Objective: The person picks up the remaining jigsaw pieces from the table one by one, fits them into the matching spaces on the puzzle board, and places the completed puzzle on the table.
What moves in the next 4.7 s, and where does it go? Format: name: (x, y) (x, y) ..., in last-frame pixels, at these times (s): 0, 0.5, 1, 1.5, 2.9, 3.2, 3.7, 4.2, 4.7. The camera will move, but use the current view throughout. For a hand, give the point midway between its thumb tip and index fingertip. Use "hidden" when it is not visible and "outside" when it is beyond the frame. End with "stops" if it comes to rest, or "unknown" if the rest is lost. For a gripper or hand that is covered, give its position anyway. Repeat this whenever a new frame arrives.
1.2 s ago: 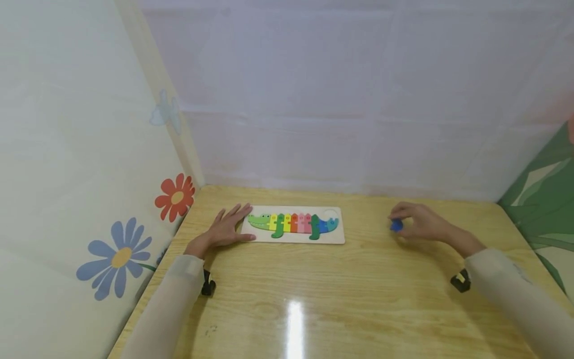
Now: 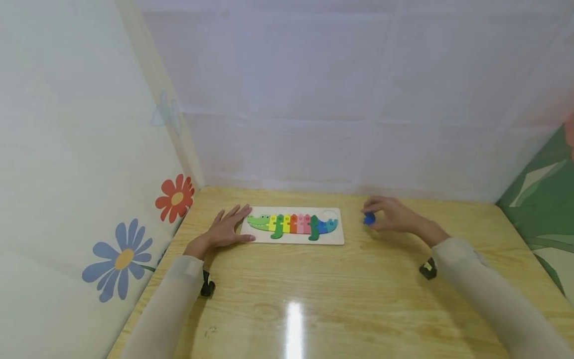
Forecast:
dark blue puzzle piece: (370, 218) (358, 216) (351, 215) (344, 215) (335, 215) (333, 216) (332, 215) (332, 214) hidden
right hand: (356, 220) (346, 218) (339, 216) (331, 216) (322, 218) stops

